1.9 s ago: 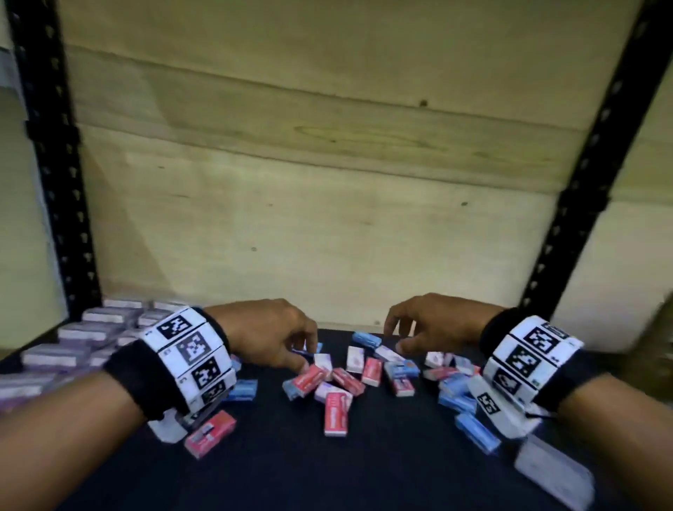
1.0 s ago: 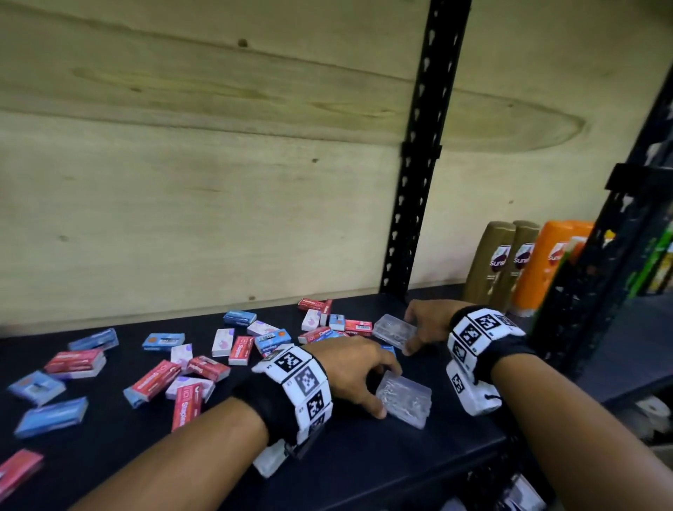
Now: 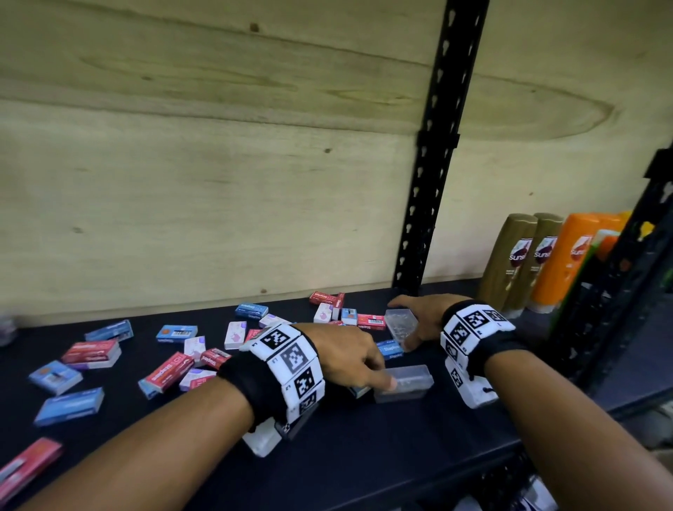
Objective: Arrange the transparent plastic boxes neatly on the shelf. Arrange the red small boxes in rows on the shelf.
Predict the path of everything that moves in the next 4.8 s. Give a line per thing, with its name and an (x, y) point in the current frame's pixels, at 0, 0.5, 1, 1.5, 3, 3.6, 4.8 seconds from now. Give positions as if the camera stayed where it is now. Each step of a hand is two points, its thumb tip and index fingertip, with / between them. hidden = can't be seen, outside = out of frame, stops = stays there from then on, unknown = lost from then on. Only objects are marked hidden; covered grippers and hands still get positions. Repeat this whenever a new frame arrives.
transparent plastic box with purple label: (404, 382) (398, 378) (398, 377) (398, 377) outside outside outside
transparent plastic box with purple label: (401, 323) (413, 323) (418, 312) (417, 314) outside outside outside
left hand: (400, 380)/(380, 383) (394, 368)/(375, 371) (392, 368)/(379, 369) (390, 371)/(370, 368) outside outside outside
right hand: (405, 352)/(392, 304) (413, 337)/(409, 307) (412, 299)/(422, 317) (412, 307)/(423, 309) outside outside outside

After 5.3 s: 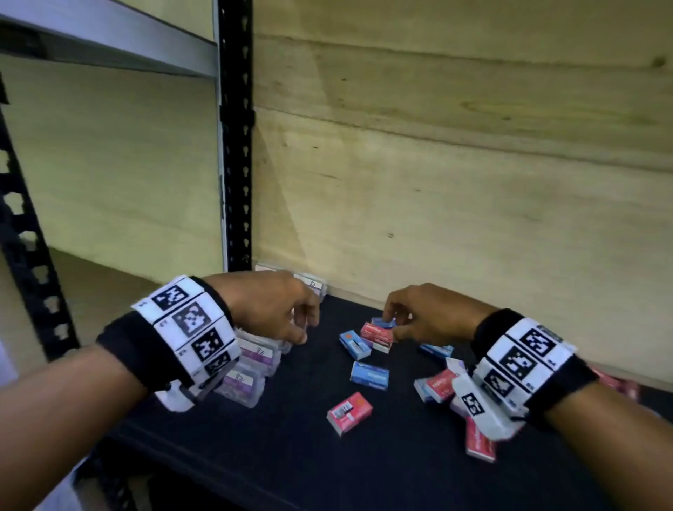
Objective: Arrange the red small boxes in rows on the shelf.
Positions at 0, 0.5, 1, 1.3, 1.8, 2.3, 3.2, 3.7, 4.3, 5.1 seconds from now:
small red staples box: (376, 333) (379, 334) (396, 340) (415, 359) stops
small white and purple box: (379, 346) (379, 346) (379, 346) (379, 346) (377, 340) (400, 333) outside outside hidden hidden
small blue staples box: (354, 345) (361, 348) (360, 348) (358, 349) (355, 347) (357, 343) (590, 469) (619, 503) (614, 502) (614, 502)
left hand: (309, 336)/(319, 327) (354, 346)/(358, 338) (354, 345)/(358, 335) (361, 341)/(367, 328) (349, 331)/(357, 329) (350, 340)/(346, 325) (590, 474)/(563, 439) outside/(586, 472) (502, 383)/(488, 372) (385, 366)/(381, 351)
right hand: (389, 336)/(386, 321) (388, 350)/(405, 343) (404, 354)/(412, 340) (429, 372)/(429, 355) (384, 354)/(402, 343) (415, 343)/(421, 334) outside outside (605, 391)/(609, 381) (450, 347)/(449, 335)

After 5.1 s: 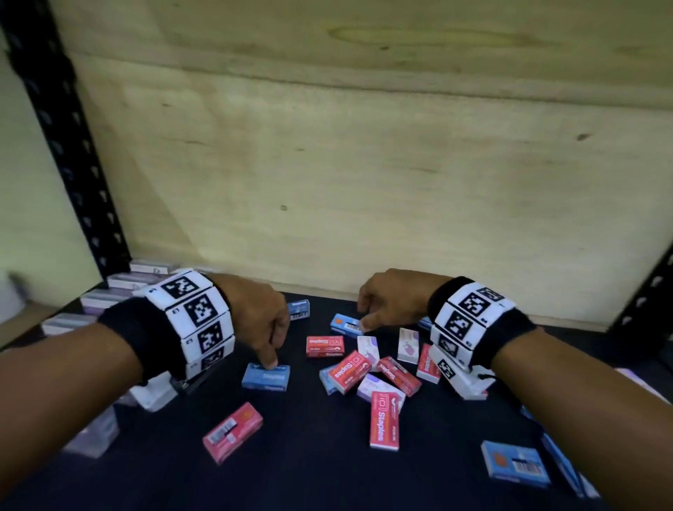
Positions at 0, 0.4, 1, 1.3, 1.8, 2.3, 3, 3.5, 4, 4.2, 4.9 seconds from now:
small blue staples box: (266, 376) (269, 377) (358, 418) outside outside outside stops
small blue staples box: (347, 325) (344, 325) (469, 341) (617, 448) outside stops
small white and purple box: (368, 350) (368, 350) (368, 350) (368, 350) (368, 350) (368, 350) (368, 350) (365, 346) (369, 343) (369, 343) (365, 324)
left hand: (281, 363)/(281, 344) (269, 389)/(273, 364) (364, 436)/(350, 405) outside/(461, 487) outside (489, 492)/(450, 453) (278, 321)/(269, 304) (286, 311)/(276, 308) (291, 310)/(272, 311) (293, 307)/(278, 303) (297, 303)/(286, 293)
right hand: (358, 325)/(360, 311) (347, 333)/(362, 322) (479, 353)/(493, 349) (626, 469)/(651, 463) outside (563, 433)/(578, 418) (380, 345)/(371, 325) (371, 362)/(353, 342) (378, 356)/(358, 332) (377, 355)/(362, 337) (375, 336)/(378, 318)

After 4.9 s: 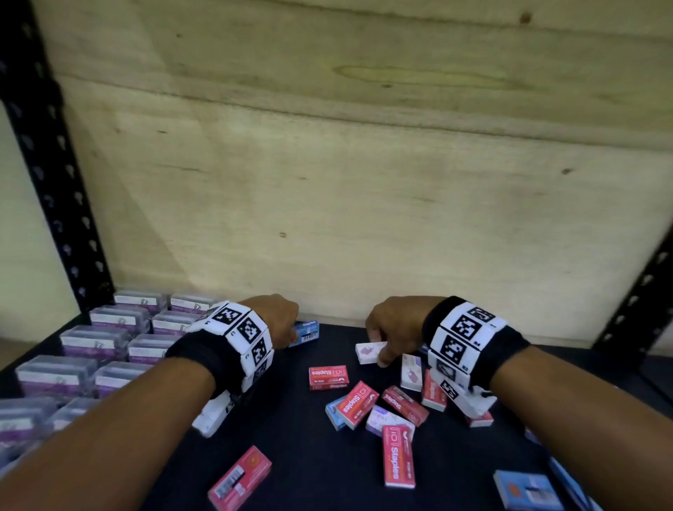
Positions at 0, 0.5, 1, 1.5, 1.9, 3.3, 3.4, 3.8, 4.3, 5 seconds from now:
small red staples box: (328, 377) (328, 377) (328, 377) (328, 377) (328, 377) (328, 378) (329, 376) (312, 371) (307, 362) (297, 361)
small blue staples box: (304, 333) (439, 387) (530, 457) (541, 465) (543, 466) (528, 465) stops
small white and purple box: (370, 352) (570, 367) outside outside outside outside outside hidden hidden hidden
small red staples box: (356, 404) hidden hidden hidden hidden (361, 408) (360, 408) (369, 387) (372, 345) (360, 344)
left hand: (297, 332)/(284, 321) (431, 386)/(417, 372) (518, 451)/(498, 428) (530, 457)/(501, 433) (532, 454)/(502, 436) (318, 393)/(327, 369) (316, 391)/(322, 370) (285, 379)/(335, 341) (307, 388)/(313, 347) (288, 370)/(296, 345)
right hand: (379, 364)/(381, 344) (577, 381)/(588, 367) outside outside outside (375, 420)/(344, 383) (374, 424)/(347, 392) (375, 405)/(362, 372) (382, 354)/(383, 348) (376, 348)/(366, 338)

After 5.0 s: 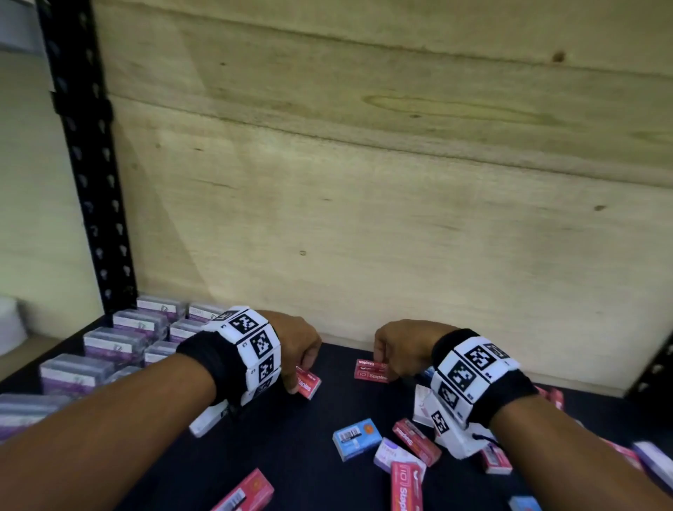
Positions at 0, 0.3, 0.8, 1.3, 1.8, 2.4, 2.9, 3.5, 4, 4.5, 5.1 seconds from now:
small red staples box: (306, 382) (308, 363) (307, 350) (308, 342) stops
small red staples box: (371, 371) (363, 362) (351, 352) (343, 349) stops
small red staples box: (245, 494) (245, 494) (245, 494) (245, 494) (245, 494) (245, 494) (245, 494) (245, 494) (248, 496) (285, 445) (286, 399)
small red staples box: (416, 441) (416, 441) (416, 441) (416, 441) (416, 441) (416, 441) (416, 441) (416, 441) (413, 444) (413, 421) (394, 416)
left hand: (297, 391)/(306, 365) (297, 362)/(303, 349) (292, 347)/(303, 328) (293, 338)/(302, 324) (286, 337)/(295, 322) (287, 328)/(294, 319) (286, 351)/(288, 316) (289, 437)/(282, 411) outside/(242, 486) (274, 458)/(277, 442) (280, 391)/(289, 387)
right hand: (388, 376)/(378, 364) (379, 358)/(371, 347) (369, 360)/(369, 346) (360, 349)/(360, 334) (361, 353)/(361, 335) (364, 351)/(361, 334) (363, 353)/(371, 325) (403, 422)/(407, 417) (434, 466)/(420, 437) (444, 430)/(431, 435) (413, 417)/(410, 417)

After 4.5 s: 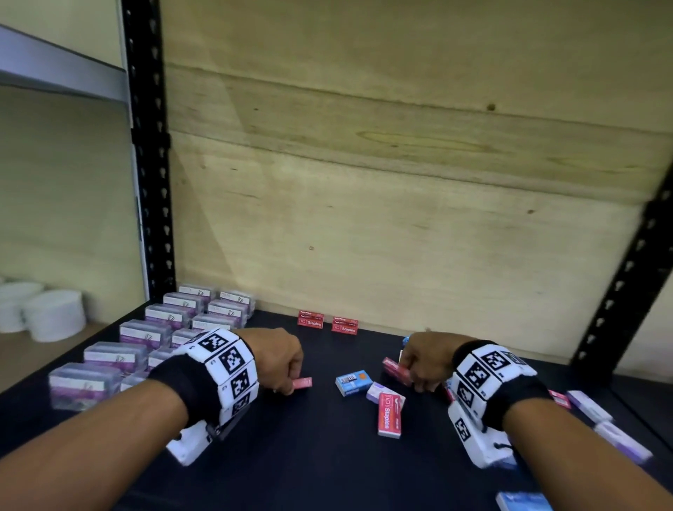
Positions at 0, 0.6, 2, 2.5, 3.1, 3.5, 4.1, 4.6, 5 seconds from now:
small red staples box: (301, 384) (300, 356) (307, 344) (314, 334) stops
small red staples box: (396, 370) (382, 366) (360, 351) (347, 336) stops
small red staples box: (389, 414) (389, 414) (389, 414) (389, 414) (389, 414) (389, 414) (388, 419) (389, 426) (388, 434)
left hand: (294, 387)/(295, 379) (296, 348)/(302, 347) (299, 340)/(299, 332) (303, 328)/(312, 316) (307, 342)/(302, 313) (382, 392)/(371, 369) (394, 430)/(394, 397) (397, 431)/(412, 413) (394, 440)/(407, 430)
right hand: (419, 375)/(410, 381) (396, 368)/(394, 370) (368, 356)/(370, 353) (353, 341)/(357, 337) (377, 340)/(380, 328) (445, 356)/(449, 348) (423, 391)/(431, 366) (430, 403)/(416, 358) (434, 393)/(403, 362)

